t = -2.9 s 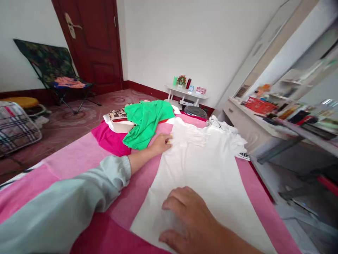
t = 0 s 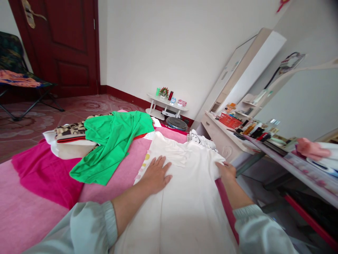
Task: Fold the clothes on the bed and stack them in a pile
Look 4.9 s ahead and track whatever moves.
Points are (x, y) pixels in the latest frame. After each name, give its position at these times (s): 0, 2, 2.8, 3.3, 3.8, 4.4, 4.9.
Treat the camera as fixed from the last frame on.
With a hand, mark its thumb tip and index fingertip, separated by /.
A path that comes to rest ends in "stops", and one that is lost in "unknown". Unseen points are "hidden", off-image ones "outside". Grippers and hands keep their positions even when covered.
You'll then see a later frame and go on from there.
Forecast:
white T-shirt with yellow and pink lettering: (181, 194) (167, 197) (164, 186) (167, 185) (166, 187) (161, 187) (164, 188)
left hand: (171, 176)/(171, 163) (161, 147)/(164, 145) (164, 145)/(165, 150) (162, 147)/(157, 135) (160, 147)/(156, 138) (159, 145)/(154, 137) (171, 162)/(178, 163)
right hand: (219, 159)/(222, 160) outside (170, 147)/(169, 142) (183, 140)/(179, 135) (173, 149)/(173, 144) (165, 151)/(162, 144) unknown

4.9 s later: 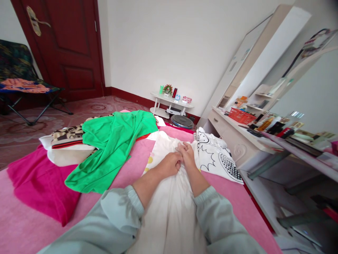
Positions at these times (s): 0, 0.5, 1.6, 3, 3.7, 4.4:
white T-shirt with yellow and pink lettering: (170, 195) (167, 194) (166, 239) (169, 193) (168, 195) (172, 194)
left hand: (176, 165)/(185, 167) (169, 153)/(174, 152) (160, 209)/(166, 176) (154, 153)/(153, 145) (157, 154)/(161, 149) unknown

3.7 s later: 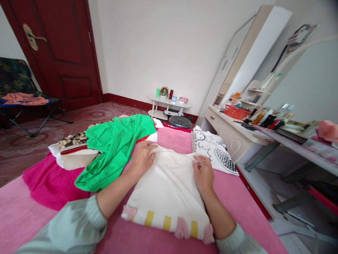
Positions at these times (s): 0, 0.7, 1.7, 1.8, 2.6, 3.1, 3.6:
white T-shirt with yellow and pink lettering: (169, 189) (173, 190) (174, 187) (174, 188) (167, 183) (166, 183) (166, 185)
right hand: (196, 161)/(194, 156) (194, 151)/(193, 152) (202, 200)/(202, 198) (206, 224)/(207, 220) (212, 205)/(209, 208) (201, 168)/(199, 170) (201, 156)/(200, 157)

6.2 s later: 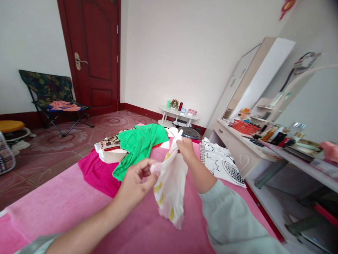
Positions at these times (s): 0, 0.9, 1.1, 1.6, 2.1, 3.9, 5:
white T-shirt with yellow and pink lettering: (172, 182) (199, 202) (202, 202) (218, 209) (216, 206) (218, 158) (218, 160)
left hand: (161, 172)/(160, 171) (167, 186)/(165, 176) (178, 199)/(174, 193) (200, 200)/(207, 191) (208, 196)/(212, 202) (180, 176)/(182, 177) (179, 176)/(181, 177)
right hand: (178, 143)/(175, 144) (218, 193)/(220, 187) (215, 201)/(219, 186) (215, 194)/(210, 182) (210, 191)/(204, 182) (204, 153)/(205, 151) (241, 177)/(235, 175)

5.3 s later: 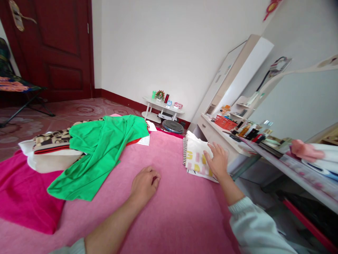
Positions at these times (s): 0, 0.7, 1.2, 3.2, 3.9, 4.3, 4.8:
white T-shirt with yellow and pink lettering: (201, 157) (212, 171) stops
green long-sleeved shirt: (100, 152) (100, 152) (104, 139) (147, 213) (154, 225) (165, 229) (157, 216)
left hand: (157, 178)/(160, 180) (156, 181)/(159, 182) (109, 148)/(104, 136) unknown

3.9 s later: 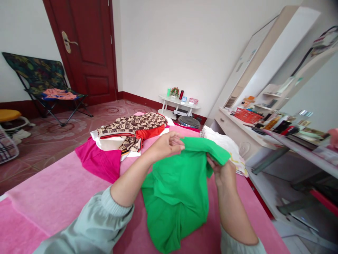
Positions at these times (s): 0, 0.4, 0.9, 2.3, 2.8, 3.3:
green long-sleeved shirt: (181, 185) (188, 191) (183, 179) (201, 179) (210, 147) (193, 140)
left hand: (185, 151)/(185, 142) (168, 193)/(178, 186) (181, 155)/(189, 155) (181, 192)/(185, 183) (152, 113)/(150, 109) (164, 93)/(162, 92)
right hand: (214, 151)/(213, 151) (219, 152)/(227, 148) (191, 161)/(190, 146) unknown

